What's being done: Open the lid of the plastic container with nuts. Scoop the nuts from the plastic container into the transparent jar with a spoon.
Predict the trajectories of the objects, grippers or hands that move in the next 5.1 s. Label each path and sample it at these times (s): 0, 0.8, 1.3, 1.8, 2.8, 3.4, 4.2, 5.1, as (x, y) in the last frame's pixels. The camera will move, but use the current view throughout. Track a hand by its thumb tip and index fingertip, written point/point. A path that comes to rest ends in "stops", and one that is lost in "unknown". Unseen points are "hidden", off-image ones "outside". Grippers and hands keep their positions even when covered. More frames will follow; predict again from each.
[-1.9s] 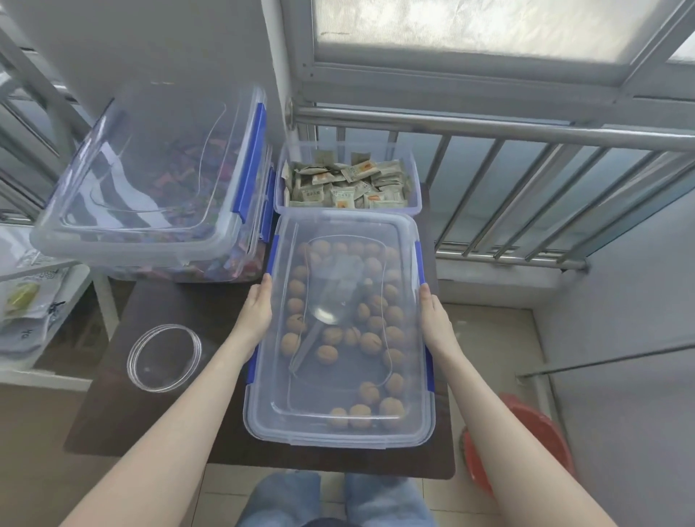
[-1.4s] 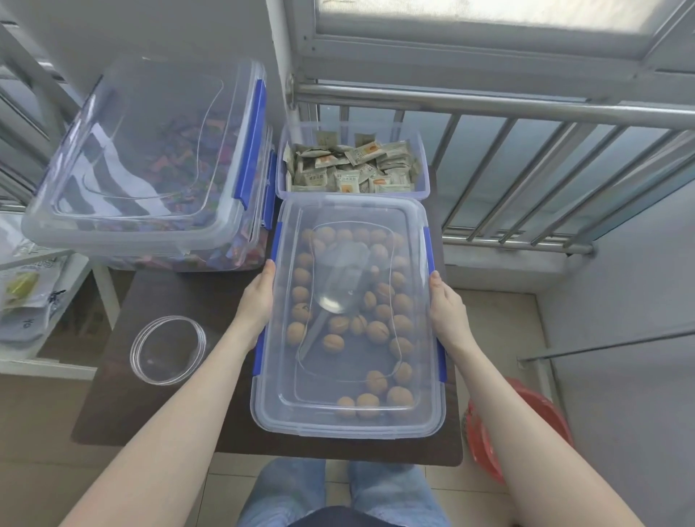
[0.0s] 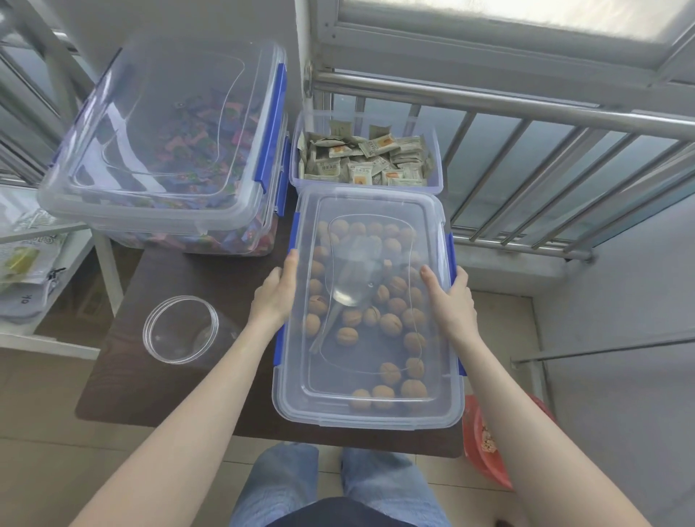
clear plastic lid: (369, 302) (372, 302) (372, 305) (364, 291) outside (268, 83) (154, 136) (153, 138)
left hand: (291, 250)/(290, 265) (276, 264)/(284, 272) (317, 254)/(293, 250) (319, 224)/(292, 217) outside (150, 112)/(148, 63) (42, 183)/(37, 143) (100, 330)/(74, 298)
right hand: (425, 267)/(453, 265) (428, 267)/(452, 263) (429, 269)/(457, 260) (432, 262)/(435, 262) (612, 56)/(564, 45) (398, 79)/(389, 49) (270, 142)/(253, 130) (115, 341)/(91, 298)

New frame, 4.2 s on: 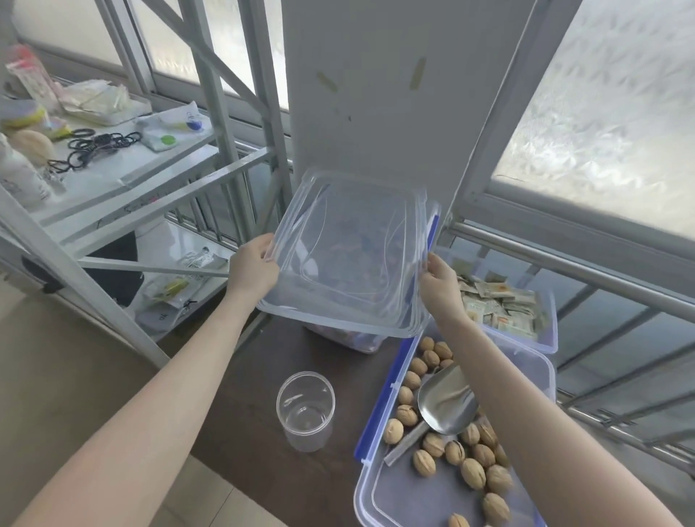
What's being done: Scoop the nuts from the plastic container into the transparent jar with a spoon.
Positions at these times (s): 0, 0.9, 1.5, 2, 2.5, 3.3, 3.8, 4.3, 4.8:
transparent jar: (307, 412) (307, 412) (304, 406) (413, 393) (434, 418) (428, 431) (465, 433) (457, 444) (429, 427)
metal scoop: (448, 400) (448, 400) (448, 400) (448, 400) (448, 400) (455, 381) (476, 351) (466, 363) (492, 422)
left hand: (269, 262)/(275, 236) (271, 384)/(258, 350) (320, 445)/(301, 359) (439, 430)/(419, 347) (461, 439)/(436, 378) (456, 453)/(432, 388) (498, 445)/(471, 383) (488, 464)/(465, 398) (452, 449)/(441, 394)
right hand: (426, 276)/(412, 262) (275, 397)/(267, 354) (296, 417)/(302, 344) (411, 401)/(419, 319) (502, 423)/(499, 413) (468, 401)/(464, 418) (510, 372)/(506, 390) (490, 408)/(496, 374) (525, 453)/(517, 431)

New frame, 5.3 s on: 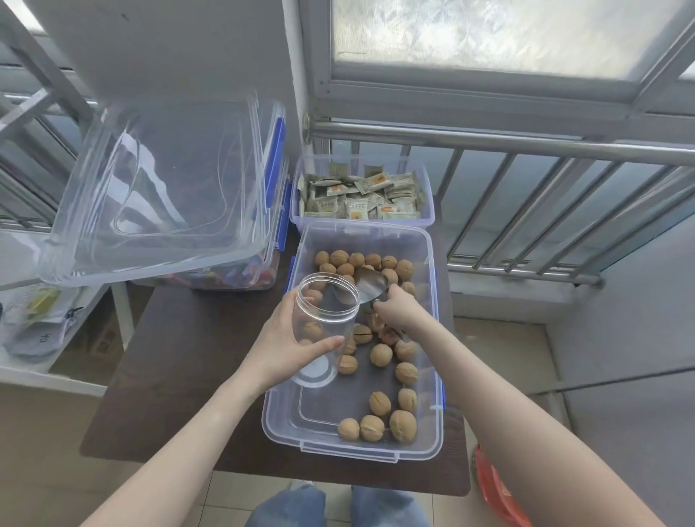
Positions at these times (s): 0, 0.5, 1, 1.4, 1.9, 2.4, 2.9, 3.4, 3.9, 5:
transparent jar: (323, 329) (317, 329) (320, 329) (318, 330) (314, 325) (319, 310) (314, 288) (316, 290) (324, 295) (318, 329)
metal scoop: (364, 287) (353, 282) (347, 276) (343, 272) (351, 250) (382, 229) (381, 236) (374, 247) (366, 243) (386, 282)
scoopful of five walnuts: hidden (336, 263) (335, 265) (333, 264) (349, 248) (382, 231) (381, 244) (333, 266) (314, 323) (315, 354)
left hand: (341, 340)/(320, 292) (337, 332)/(310, 287) (334, 331)/(291, 287) (332, 332)/(295, 286) (331, 330)/(307, 287) (341, 313)/(311, 258) (340, 304)/(315, 235) (343, 314)/(319, 244) (345, 316)/(317, 247) (336, 351)/(315, 292)
right hand: (380, 306)/(384, 299) (363, 298)/(367, 290) (358, 295)/(363, 297) (350, 303)/(358, 306) (377, 281)/(381, 293) (424, 222)/(425, 266) (418, 211)/(444, 243) (401, 211)/(441, 236) (395, 200)/(446, 215) (416, 293)/(429, 295)

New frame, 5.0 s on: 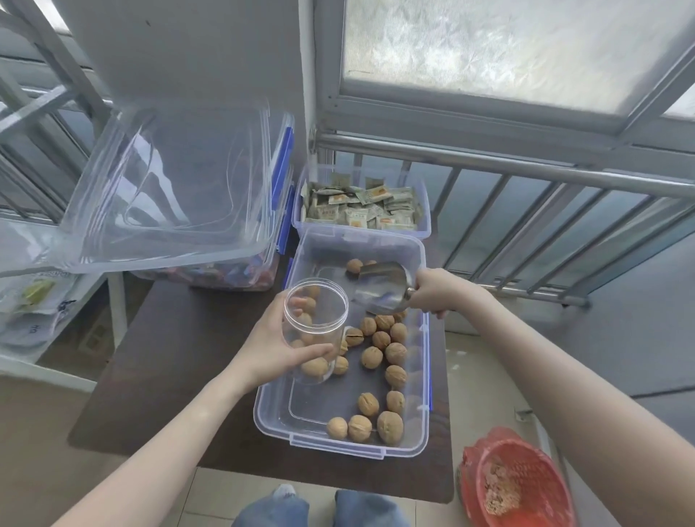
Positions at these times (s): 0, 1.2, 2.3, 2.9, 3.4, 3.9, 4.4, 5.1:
transparent jar: (315, 329) (326, 324) (321, 318) (320, 315) (320, 315) (322, 313) (319, 305) (317, 319)
metal scoop: (382, 288) (389, 311) (368, 284) (353, 279) (359, 264) (376, 241) (375, 256) (363, 229)
scoopful of five walnuts: (311, 353) (323, 336) (320, 333) (320, 330) (321, 335) (319, 338) hidden hidden
scoopful of three walnuts: hidden hidden (362, 273) (346, 266) (356, 256) (380, 244) (362, 267) (312, 318)
left hand: (332, 351)/(314, 293) (340, 348)/(322, 286) (337, 341)/(317, 285) (334, 338)/(313, 282) (338, 336)/(318, 281) (341, 336)/(320, 278) (339, 328)/(320, 258) (339, 348)/(318, 282)
right hand: (410, 300)/(423, 303) (411, 319)/(416, 313) (366, 309)/(379, 305) (353, 305)/(357, 312) (369, 301)/(371, 302) (416, 255)/(418, 278) (411, 221)/(451, 253) (398, 191)/(432, 215)

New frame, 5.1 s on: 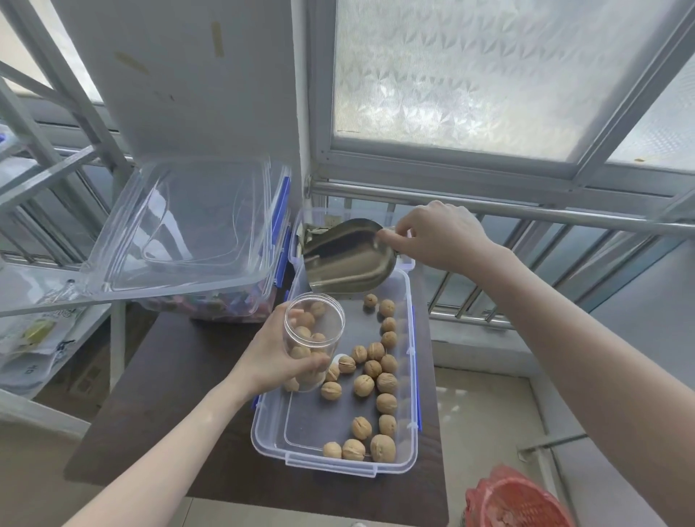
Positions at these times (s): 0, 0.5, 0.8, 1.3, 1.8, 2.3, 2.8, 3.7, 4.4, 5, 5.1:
transparent jar: (311, 339) (303, 345) (300, 339) (300, 336) (300, 336) (301, 341) (298, 342) (295, 332) (292, 320) (300, 323) (303, 326)
metal scoop: (350, 258) (372, 317) (371, 336) (348, 380) (347, 397) (328, 417) (314, 421) (314, 413) (335, 383) (379, 317) (377, 305)
scoopful of four walnuts: hidden hidden hidden hidden hidden (291, 429) (291, 423) (288, 419) (327, 381) (371, 315) (370, 303)
left hand: (331, 365)/(312, 306) (321, 371)/(297, 311) (318, 365)/(289, 306) (317, 356)/(289, 303) (320, 357)/(292, 306) (320, 363)/(294, 310) (318, 361)/(288, 311) (316, 350)/(284, 300) (313, 340)/(281, 290) (323, 341)/(290, 289) (326, 346)/(295, 292)
right hand: (377, 225)/(407, 244) (395, 295)/(402, 299) (391, 312)/(396, 310) (365, 348)/(380, 355) (361, 361)/(376, 364) (346, 393)/(368, 399) (341, 402)/(359, 416) (343, 397)/(361, 412) (374, 374)/(388, 390) (422, 304)/(440, 335) (422, 292)/(437, 323)

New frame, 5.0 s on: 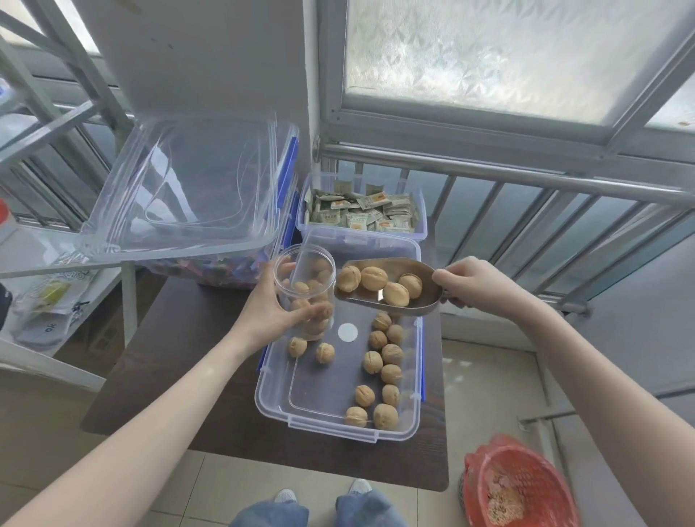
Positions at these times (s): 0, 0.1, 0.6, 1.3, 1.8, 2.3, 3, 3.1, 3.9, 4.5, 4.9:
transparent jar: (306, 290) (309, 293) (313, 300) (315, 299) (312, 301) (309, 304) (306, 311) (306, 311) (302, 311) (300, 297) (298, 296)
metal scoop: (388, 286) (387, 274) (374, 255) (374, 240) (363, 217) (378, 268) (377, 348) (374, 357) (342, 387) (326, 384) (318, 371)
scoopful of four walnuts: (380, 284) (379, 272) (358, 263) (319, 288) (313, 289) (305, 294) (305, 305) (305, 305) (301, 302) (297, 290) (296, 289)
left hand: (330, 308)/(296, 255) (333, 314)/(301, 259) (334, 322)/(312, 261) (331, 323)/(308, 265) (335, 325)/(307, 266) (330, 327)/(299, 274) (326, 335)/(295, 278) (325, 335)/(296, 278) (326, 334)/(292, 278) (319, 318)/(287, 266) (318, 317)/(285, 266)
right hand: (434, 274)/(451, 307) (434, 262)/(449, 294) (410, 226)/(438, 246) (413, 211)/(444, 226) (413, 202)/(423, 214) (415, 256)/(429, 266) (397, 316)/(403, 315) (392, 325)/(394, 317) (366, 366)/(387, 371) (353, 365)/(370, 373) (345, 365)/(357, 379)

